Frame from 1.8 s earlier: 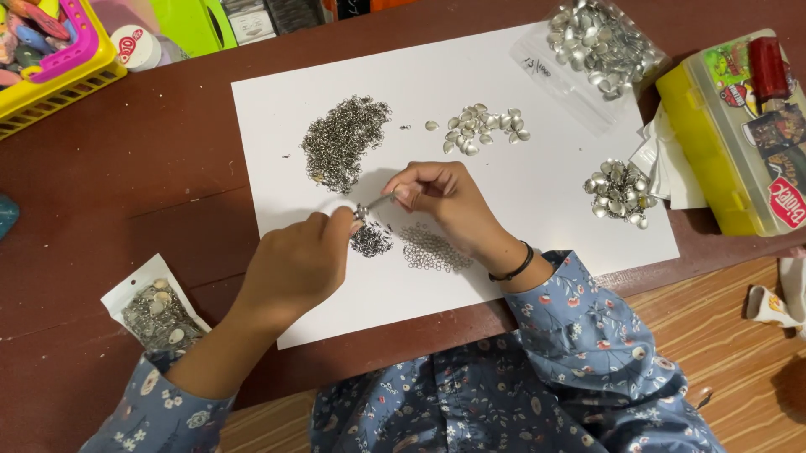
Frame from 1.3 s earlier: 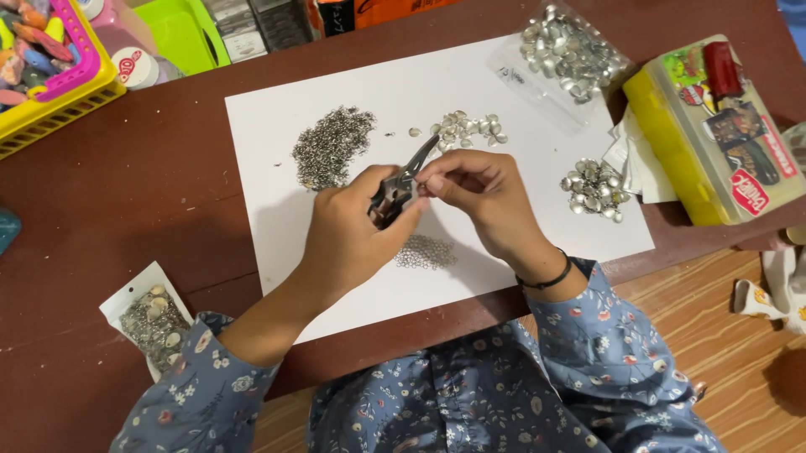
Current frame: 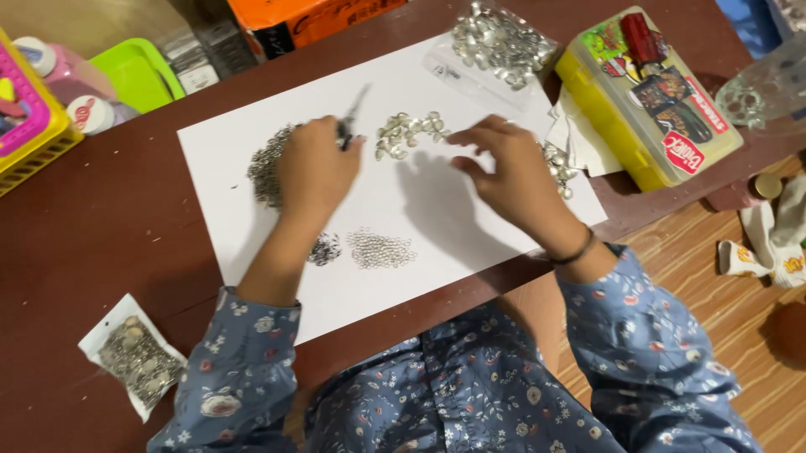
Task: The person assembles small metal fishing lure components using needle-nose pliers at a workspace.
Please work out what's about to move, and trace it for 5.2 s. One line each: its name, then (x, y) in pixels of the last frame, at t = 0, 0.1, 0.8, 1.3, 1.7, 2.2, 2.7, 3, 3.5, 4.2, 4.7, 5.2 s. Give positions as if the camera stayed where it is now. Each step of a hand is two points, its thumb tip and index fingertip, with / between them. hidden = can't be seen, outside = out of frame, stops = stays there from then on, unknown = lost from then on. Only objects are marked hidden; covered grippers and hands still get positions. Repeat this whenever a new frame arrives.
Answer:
black-handled needle-nose pliers: (346, 126) (302, 135) (280, 165) (278, 189) (290, 208) (291, 207) (291, 206) (291, 206) (293, 210) (293, 213) stops
tiny metal swivel with ring: hidden hidden hidden (318, 150) (316, 162) (315, 169) (308, 172) (312, 172) (311, 177) stops
left hand: (358, 145)/(342, 145) (313, 160)/(298, 157) (290, 178)/(281, 180) (280, 198)/(289, 197) (288, 208)/(298, 204) (287, 213)/(299, 204) (289, 213)/(298, 199) (289, 214)/(296, 196) (289, 213)/(305, 219) (289, 217)/(304, 235) stops
right hand: (453, 161)/(447, 142) (399, 172)/(392, 157) (348, 153)/(350, 154) (327, 155)/(321, 147) (326, 164)/(325, 157) (319, 170)/(320, 165) (318, 176)/(324, 167) (320, 177)/(325, 169) (318, 183)/(322, 172) (315, 178)/(323, 171) (385, 166)/(389, 138) (383, 162)/(385, 147)

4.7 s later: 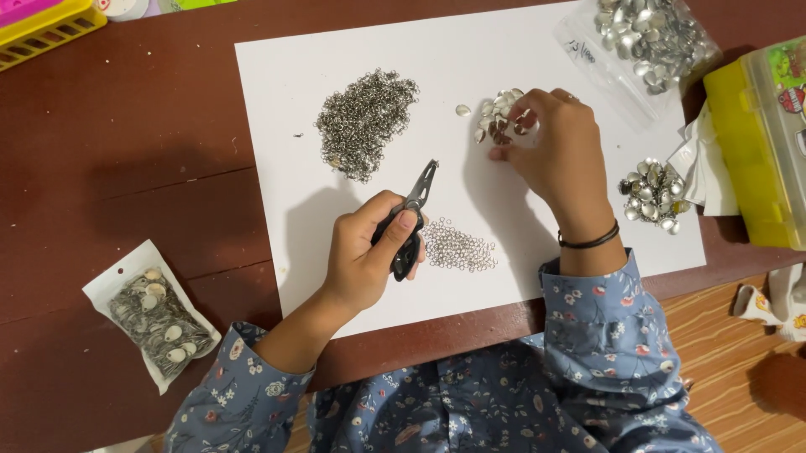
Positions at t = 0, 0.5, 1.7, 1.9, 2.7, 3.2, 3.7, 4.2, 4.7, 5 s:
black-handled needle-nose pliers: (412, 205) (413, 209) (417, 213) (415, 212) (401, 205) (411, 215) (410, 219) (418, 225) (407, 208) (404, 201)
silver oval spinner blade: hidden hidden (504, 107) (510, 105) (456, 158) (451, 182) (452, 185) (463, 188) (447, 172) (445, 177)
tiny metal swivel with ring: (436, 162) (439, 166) (443, 171) (440, 169) (425, 160) (439, 174) (442, 179) (453, 188) hidden hidden
left hand: (406, 209)/(419, 235) (410, 212)/(422, 236) (417, 224)/(424, 233) (416, 223)/(423, 232) (398, 210)/(408, 233) (405, 220)/(417, 244) (409, 223)/(417, 247) (414, 230)/(419, 260) (400, 211)/(403, 237) (389, 207)/(400, 197)
right hand: (495, 153)/(513, 122) (490, 146)/(499, 128) (507, 103)/(513, 106) (511, 102)/(511, 101) (456, 153)/(462, 144) (461, 169)/(462, 185) (462, 168)/(463, 190) (472, 170)/(473, 192) (442, 165)/(452, 158) (441, 166)/(452, 157)

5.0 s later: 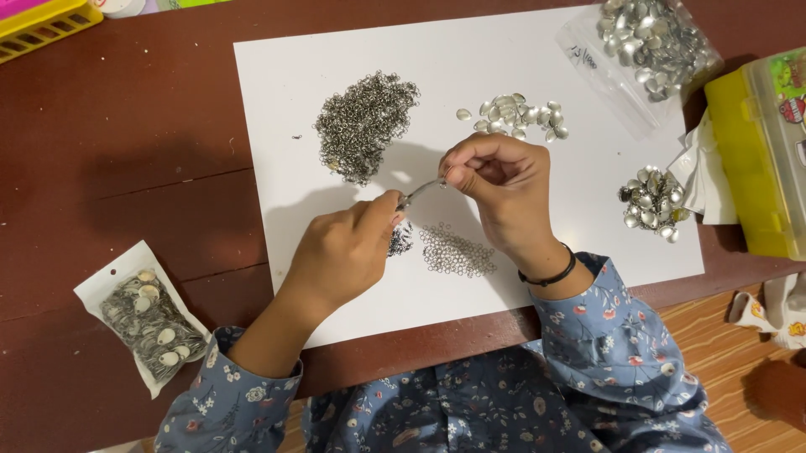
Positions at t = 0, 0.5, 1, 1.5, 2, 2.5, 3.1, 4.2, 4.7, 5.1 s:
black-handled needle-nose pliers: (403, 203) (397, 202) (397, 201) (390, 204) (394, 197) (393, 202) (460, 186) (459, 97) (382, 111) (369, 110)
silver oval spinner blade: (445, 179) (439, 176) (444, 181) (436, 179) (437, 179) (430, 181) (476, 189) hidden hidden hidden
left hand: (388, 209)/(399, 198) (377, 214)/(383, 211) (351, 216)/(373, 201) (366, 219)/(368, 224) (345, 217)/(363, 201) (344, 212)/(357, 197) (467, 194)/(451, 210) (461, 125)/(443, 118) (375, 139)/(366, 134) (369, 137)/(359, 136)
right hand: (440, 168)/(452, 159) (436, 174)/(447, 163) (441, 179)/(435, 178) (432, 177)/(425, 176) (438, 169)/(426, 170) (433, 176)/(421, 174) (469, 181)/(469, 174) (561, 173)/(565, 143) (407, 139)/(403, 127) (405, 127)/(402, 125)

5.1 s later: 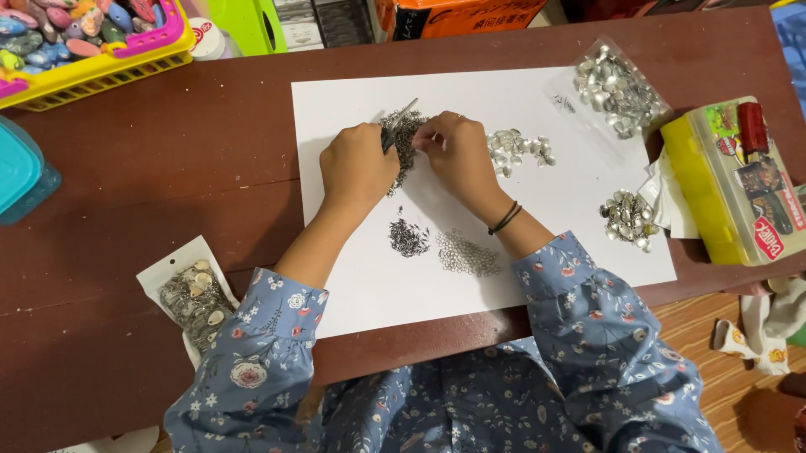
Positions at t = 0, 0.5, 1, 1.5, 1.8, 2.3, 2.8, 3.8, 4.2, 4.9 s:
black-handled needle-nose pliers: (388, 131) (393, 138) (425, 178) (423, 181) (423, 182) (425, 183) (425, 185) (423, 190) stops
tiny metal swivel with ring: hidden (431, 137) (441, 145) (443, 150) (443, 150) (444, 151) (445, 154) (443, 154) stops
left hand: (387, 152)/(378, 153) (396, 146)/(404, 147) (422, 188)/(429, 177) (420, 188)/(429, 178) (419, 188)/(430, 178) (421, 191)/(432, 180) (422, 192)/(435, 182) (421, 192)/(430, 214) stops
right hand: (419, 144)/(416, 141) (435, 133)/(435, 131) (447, 142)/(450, 139) (440, 154)/(447, 147) (441, 155)/(447, 149) (441, 157)/(449, 151) (442, 160)/(449, 156) (455, 147)/(464, 135) (487, 173)/(502, 151) (495, 175)/(499, 165)

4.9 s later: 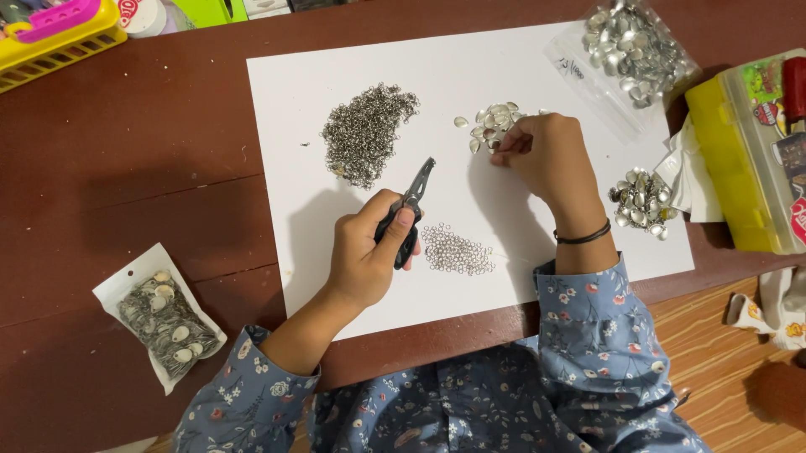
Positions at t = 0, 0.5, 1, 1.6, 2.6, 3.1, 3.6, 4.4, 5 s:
black-handled needle-nose pliers: (409, 201) (408, 199) (407, 199) (416, 211) (418, 218) (421, 221) (409, 207) (408, 205) (405, 202)
silver oval spinner blade: (496, 147) (479, 133) (465, 144) (453, 175) (455, 181) (461, 184) (448, 165) (452, 176) (452, 173)
tiny metal swivel with ring: (433, 160) (429, 157) (428, 156) (442, 170) (445, 176) (452, 180) hidden hidden hidden
left hand: (407, 206)/(420, 229) (405, 205)/(419, 223) (403, 204)/(416, 224) (414, 215)/(421, 241) (414, 220)/(423, 246) (419, 225)/(420, 257) (402, 211)/(404, 240) (373, 223)/(394, 211) (365, 222)/(389, 207)
right hand: (499, 164)/(504, 153) (483, 118)/(481, 126) (459, 145)/(471, 130) (457, 168)/(464, 179) (464, 169)/(464, 187) (472, 166)/(471, 186) (442, 167)/(451, 156) (448, 168)/(458, 160) (448, 163)/(456, 154)

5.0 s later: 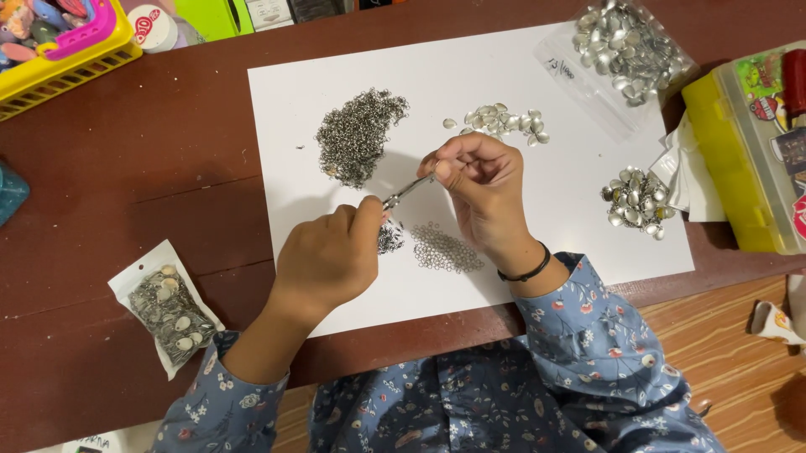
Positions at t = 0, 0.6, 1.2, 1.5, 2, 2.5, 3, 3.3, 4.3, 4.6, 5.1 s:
black-handled needle-nose pliers: (389, 203) (377, 201) (375, 201) (374, 203) (377, 198) (377, 202) (419, 179) (521, 176) (376, 114) (365, 129) (358, 120)
silver oval spinner blade: (436, 174) (425, 182) (420, 181) (420, 181) (420, 182) (423, 189) (442, 181) hidden hidden hidden hidden
left hand: (350, 222)/(374, 208) (325, 228)/(346, 212) (318, 229)/(347, 200) (333, 234)/(346, 225) (333, 208)/(348, 195) (327, 209)/(352, 192) (445, 184)/(422, 210) (536, 187)/(509, 203) (384, 144)/(362, 133) (372, 157)/(359, 151) (365, 141)/(356, 158)
right hand: (432, 164)/(440, 155) (419, 176)/(415, 177) (418, 176)/(408, 172) (417, 179)/(411, 178) (423, 176)/(411, 169) (420, 179)/(409, 174) (441, 171)/(437, 163) (541, 173)/(539, 169) (466, 161)/(462, 147) (405, 152)/(404, 138) (398, 137)/(395, 128)

